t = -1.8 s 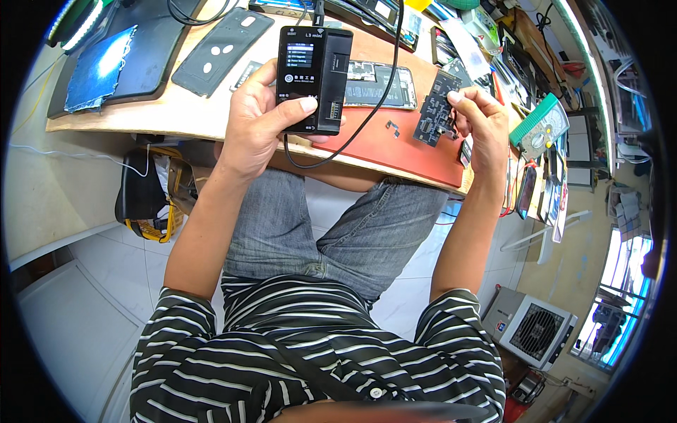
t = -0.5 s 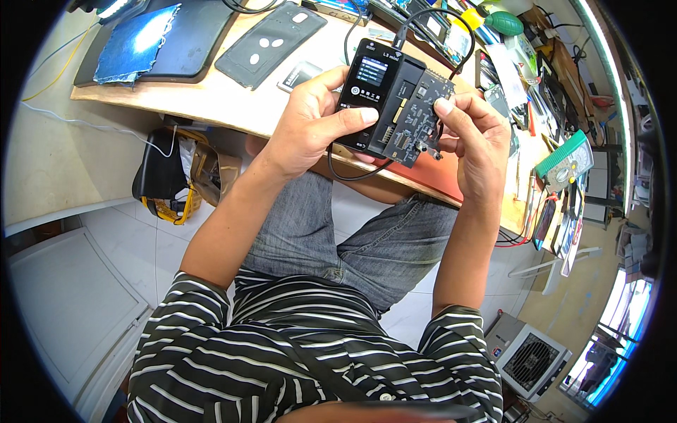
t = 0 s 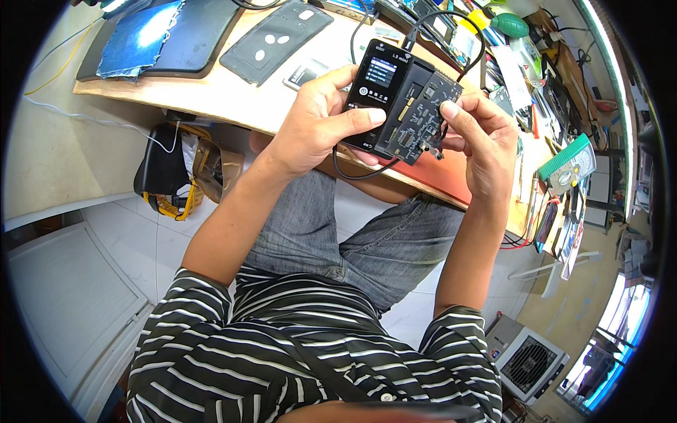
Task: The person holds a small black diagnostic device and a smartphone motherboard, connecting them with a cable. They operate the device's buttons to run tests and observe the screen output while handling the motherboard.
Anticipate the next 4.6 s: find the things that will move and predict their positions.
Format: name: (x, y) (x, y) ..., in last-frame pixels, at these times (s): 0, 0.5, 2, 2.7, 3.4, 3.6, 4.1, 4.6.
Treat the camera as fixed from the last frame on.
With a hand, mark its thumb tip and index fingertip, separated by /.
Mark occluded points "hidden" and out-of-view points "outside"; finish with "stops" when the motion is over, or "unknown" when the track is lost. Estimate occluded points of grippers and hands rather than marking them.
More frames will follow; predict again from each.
black circuit board with flex connector: (424, 118) (425, 120) (417, 113) (413, 107) (413, 107) (414, 106) (417, 105) (412, 110)
left hand: (382, 111)/(388, 84) (382, 110)/(390, 82) (384, 113)/(391, 79) (382, 109)/(389, 79) (386, 116)/(383, 78) (384, 119)/(386, 80) (377, 127)/(388, 77) (394, 125)/(390, 79)
right hand: (448, 105)/(448, 109) (448, 107)/(448, 110) (439, 101)/(438, 100) (430, 113)/(426, 105) (419, 115)/(418, 111) (421, 117)/(420, 113) (460, 116)/(447, 108) (450, 124)/(438, 114)

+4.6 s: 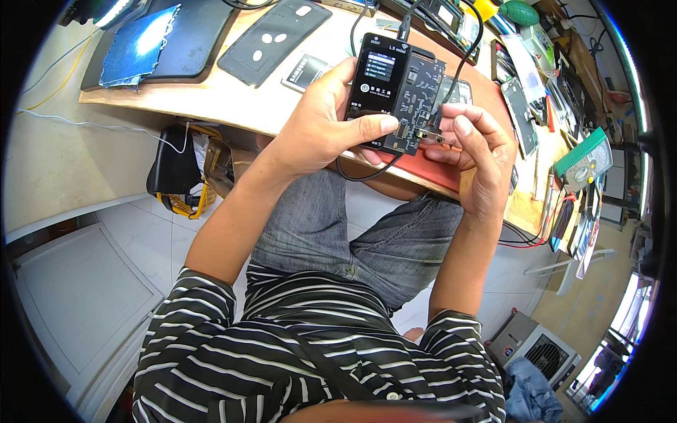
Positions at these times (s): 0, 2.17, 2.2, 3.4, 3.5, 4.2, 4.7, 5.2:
black diagnostic device with screen: (390, 93) (400, 125) (400, 124) (406, 121) (406, 123) (397, 125) (390, 106) (385, 111)
black circuit board with flex connector: (417, 106) (422, 148) (423, 148) (427, 143) (426, 144) (418, 148) (416, 123) (411, 129)
black USB cable: (481, 27) (517, 44) (517, 43) (520, 48) (519, 49) (515, 57) (499, 48) (503, 52)
left hand: (397, 122)/(392, 73) (392, 130)/(410, 101) (392, 130)/(410, 101) (395, 132)/(410, 99) (395, 131)/(410, 98) (388, 127)/(403, 95) (392, 102)/(403, 83) (410, 134)/(399, 92)
right hand: (458, 119)/(446, 108) (443, 67)/(445, 80) (446, 66)/(445, 79) (444, 70)/(451, 88) (444, 70)/(452, 89) (433, 74)/(435, 87) (466, 117)/(452, 109) (438, 125)/(427, 115)

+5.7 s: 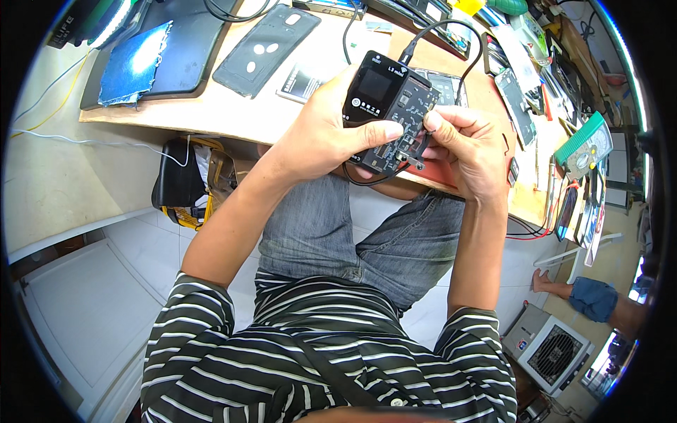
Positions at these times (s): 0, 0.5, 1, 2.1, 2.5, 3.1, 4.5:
black diagnostic device with screen: (381, 110) (382, 114) (391, 121) stops
black circuit board with flex connector: (405, 125) (409, 128) (418, 133) stops
left hand: (405, 132)/(398, 87) (402, 140)/(394, 90) (390, 145)/(395, 85) (383, 150)/(393, 80) stops
right hand: (431, 118)/(419, 112) (434, 122)/(423, 115) (448, 120)/(436, 114) unknown

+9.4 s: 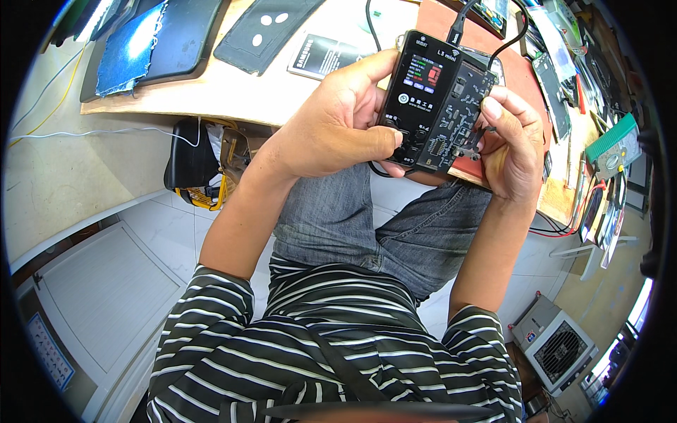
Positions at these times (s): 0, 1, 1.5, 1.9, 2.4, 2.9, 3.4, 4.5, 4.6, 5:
black diagnostic device with screen: (428, 104) (428, 103) (430, 104) (429, 103) (430, 104) (430, 104) (430, 104) (425, 103) (419, 103) (394, 86)
black circuit board with flex connector: (456, 118) (456, 117) (457, 118) (457, 118) (457, 119) (458, 119) (456, 119) (455, 116) (447, 114) (425, 104)
black USB cable: (527, 21) (526, 20) (528, 21) (528, 20) (528, 21) (528, 21) (527, 21) (527, 24) (519, 30) (489, 56)
left hand: (417, 139)/(425, 54) (408, 138)/(424, 52) (399, 131)/(424, 56) (392, 131)/(422, 52) (401, 135)/(421, 58) (389, 131)/(426, 51) (405, 135)/(423, 58) (388, 130)/(415, 52) (390, 128)/(405, 57) (382, 117)/(394, 58)
right hand: (490, 103)/(476, 95) (490, 102)/(477, 94) (490, 102)/(477, 96) (490, 103)/(475, 96) (490, 103)/(477, 96) (491, 103)/(478, 96) (489, 104)/(475, 95) (496, 99)/(477, 82) (507, 96)/(471, 81) (595, 189)/(597, 182)

